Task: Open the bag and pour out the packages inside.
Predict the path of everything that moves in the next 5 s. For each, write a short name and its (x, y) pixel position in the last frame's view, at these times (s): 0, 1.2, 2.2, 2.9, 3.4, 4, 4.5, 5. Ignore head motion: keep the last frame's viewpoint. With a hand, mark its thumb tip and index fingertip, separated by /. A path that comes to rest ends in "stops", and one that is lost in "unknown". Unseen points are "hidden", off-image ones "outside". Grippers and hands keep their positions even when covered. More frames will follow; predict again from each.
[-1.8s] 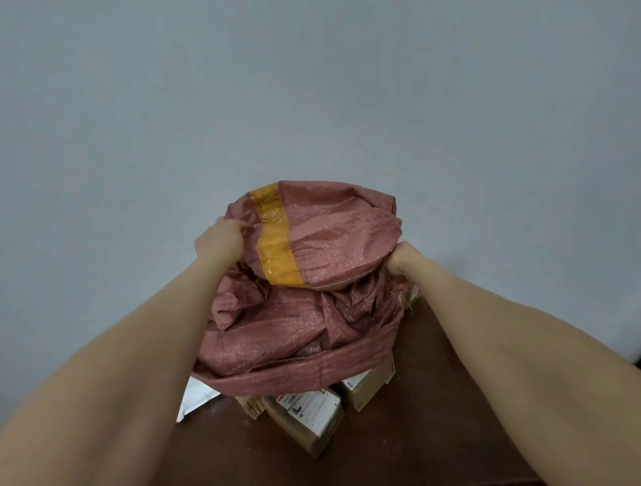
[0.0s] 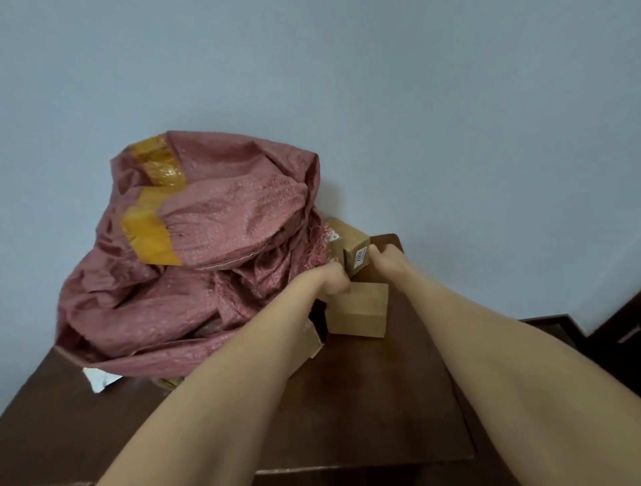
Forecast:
pink woven sack with yellow tape: (195, 256) (176, 254) (192, 251) (211, 258) (221, 273) (193, 242) (147, 189) (162, 200)
left hand: (346, 288)/(343, 288) (94, 177)/(57, 157) (111, 182)/(109, 182) (137, 223)/(97, 189) (129, 241)/(122, 230) (67, 187)/(67, 183) outside outside
right hand: (370, 243)/(381, 254) (138, 189)/(223, 137) (199, 147)/(193, 148) (233, 164)/(244, 164) (244, 222)/(266, 202) (236, 161)/(249, 159) (192, 80)/(207, 71) (199, 84)/(216, 76)

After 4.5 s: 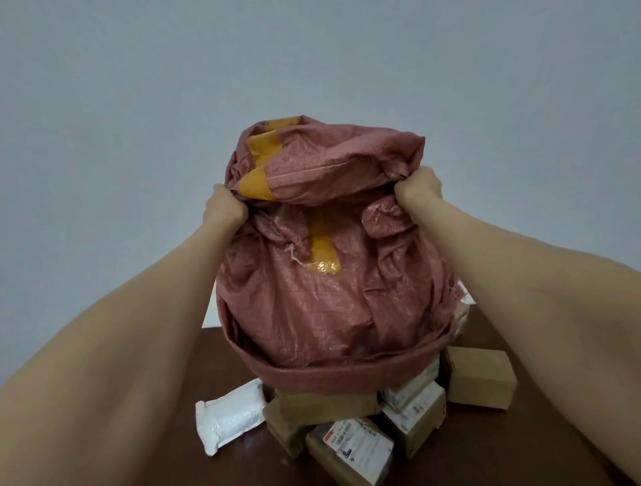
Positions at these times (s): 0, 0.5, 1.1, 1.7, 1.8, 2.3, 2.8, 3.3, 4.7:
pink woven sack with yellow tape: (333, 256) (341, 264) (340, 304) (340, 308) (345, 312) (342, 306) (349, 302) (350, 310) (344, 332)
left hand: (233, 201)/(222, 194) (237, 202)/(232, 199) (279, 263)/(273, 254) (297, 263)/(255, 244) (290, 275)/(269, 261) (250, 247)/(251, 244) (316, 269)/(296, 239) (249, 228)/(250, 219) (267, 294)/(265, 285)
right hand: (408, 181)/(409, 174) (410, 184)/(413, 178) (357, 247)/(373, 241) (387, 245)/(392, 242) (398, 243)/(404, 238) (413, 255)/(420, 250) (396, 239)/(403, 238) (425, 246)/(429, 245) (412, 273)/(410, 263)

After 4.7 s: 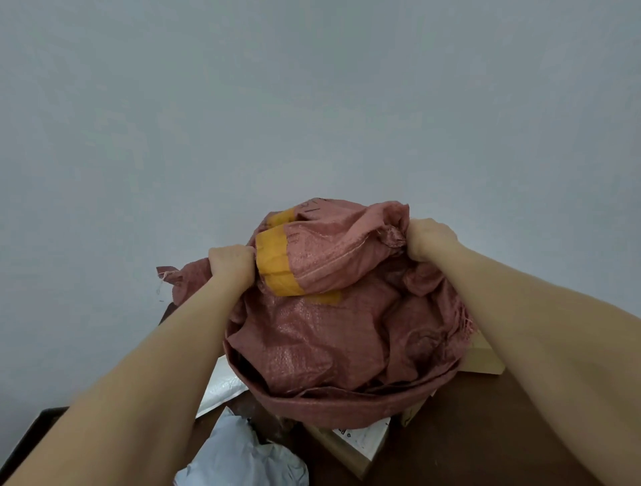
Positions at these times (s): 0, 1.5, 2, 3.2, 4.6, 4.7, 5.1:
pink woven sack with yellow tape: (339, 311) (371, 214) (419, 221) (421, 218) (451, 199) (465, 198) (555, 177)
left hand: (251, 271)/(249, 261) (287, 147)/(283, 144) (351, 133)/(346, 131) (348, 122)/(343, 117) (400, 87)/(380, 87) (421, 76)/(397, 76) (564, 44)/(501, 42)
right hand: (415, 245)/(411, 233) (463, 157)/(467, 151) (520, 161)/(531, 155) (549, 163)/(558, 159) (580, 119)/(593, 120) (595, 115)/(606, 116) outside

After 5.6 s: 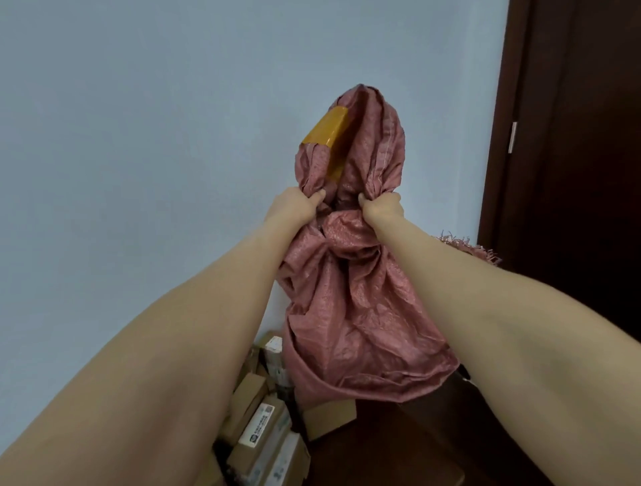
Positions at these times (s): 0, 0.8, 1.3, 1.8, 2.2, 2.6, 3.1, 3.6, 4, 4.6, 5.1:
pink woven sack with yellow tape: (356, 261) (377, 289) (364, 288) (347, 281) (356, 268) (344, 277) (339, 275) (364, 294) (375, 276) (381, 268) (372, 275)
left hand: (321, 190)/(305, 203) (361, 168)/(377, 201) (336, 239)/(305, 229) (348, 275)/(292, 242) (322, 235)/(311, 231) (296, 238)/(307, 232) (312, 227)/(319, 218) (375, 250)/(381, 249) (381, 269)/(386, 253) (373, 250)/(346, 259) (360, 250)/(356, 273)
right hand: (362, 193)/(386, 201) (351, 230)/(361, 231) (359, 213)/(366, 220) (358, 201)/(334, 206) (373, 210)/(354, 220) (385, 249)/(385, 257) (375, 228)/(378, 257) (402, 215)/(380, 254) (398, 253)/(393, 258) (397, 247)/(391, 250) (399, 264)/(389, 269)

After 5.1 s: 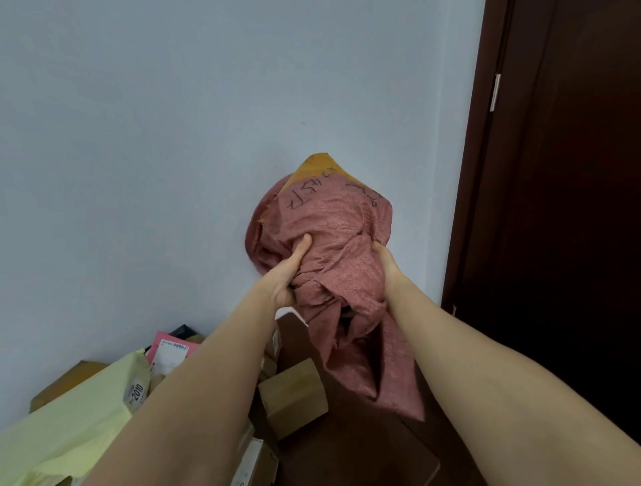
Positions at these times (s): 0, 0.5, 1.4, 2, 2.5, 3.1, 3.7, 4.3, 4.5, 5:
pink woven sack with yellow tape: (335, 261) (322, 262) (333, 284) (350, 271) (332, 278) (330, 284) (314, 295) (301, 285) (296, 287) (313, 283)
left hand: (318, 233)/(318, 258) (321, 240)/(301, 254) (321, 238)/(330, 249) (327, 267)/(313, 297) (308, 273)/(301, 288) (300, 273)/(307, 277) (286, 289)/(278, 321) (280, 279)/(265, 294) (275, 281)/(262, 298) (236, 327)/(230, 321)
right hand: (366, 246)/(354, 253) (388, 243)/(395, 252) (346, 251)/(337, 270) (352, 245)/(361, 260) (340, 258)/(331, 283) (345, 263)/(336, 279) (320, 279)/(322, 292) (313, 271)/(301, 299) (303, 287)/(297, 296) (319, 285)/(323, 293)

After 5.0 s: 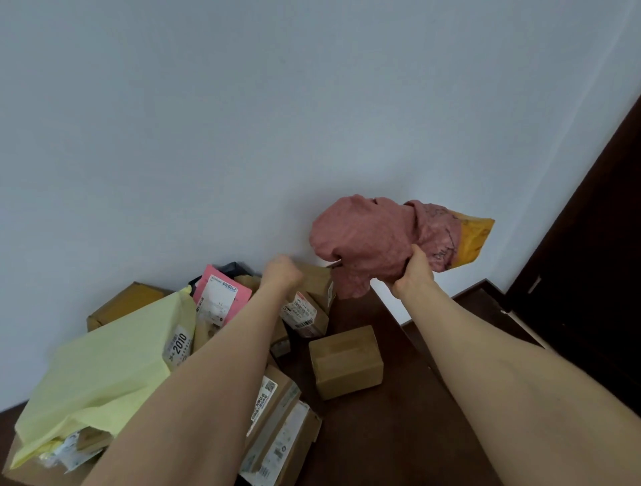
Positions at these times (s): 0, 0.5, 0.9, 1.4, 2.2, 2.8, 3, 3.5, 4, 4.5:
pink woven sack with yellow tape: (391, 238) (382, 229) (384, 234) (384, 229) (353, 237) (353, 250) (352, 247) (336, 267) (335, 263) (329, 265)
oblong taped cardboard box: (317, 285) (327, 276) (339, 282) (345, 308) (340, 328) stops
narrow cardboard box with white label: hidden (276, 282) (286, 286) (263, 306) (257, 310) (253, 319) stops
left hand: (292, 276)/(286, 266) (325, 301)/(322, 255) (322, 303)/(331, 268) (335, 331)/(354, 295) (339, 308)/(313, 295) (326, 271)/(320, 290) (319, 240)/(313, 231) (321, 287)/(309, 251) (315, 277)/(299, 254) (312, 287)/(308, 280)
right hand: (400, 243)/(399, 252) (396, 235)/(388, 244) (398, 237)/(389, 246) (398, 235)/(387, 244) (367, 250)/(357, 250) (353, 258)/(353, 263) (350, 259)/(353, 261) (339, 268)/(357, 290) (361, 266)/(382, 258) (326, 271)/(343, 269)

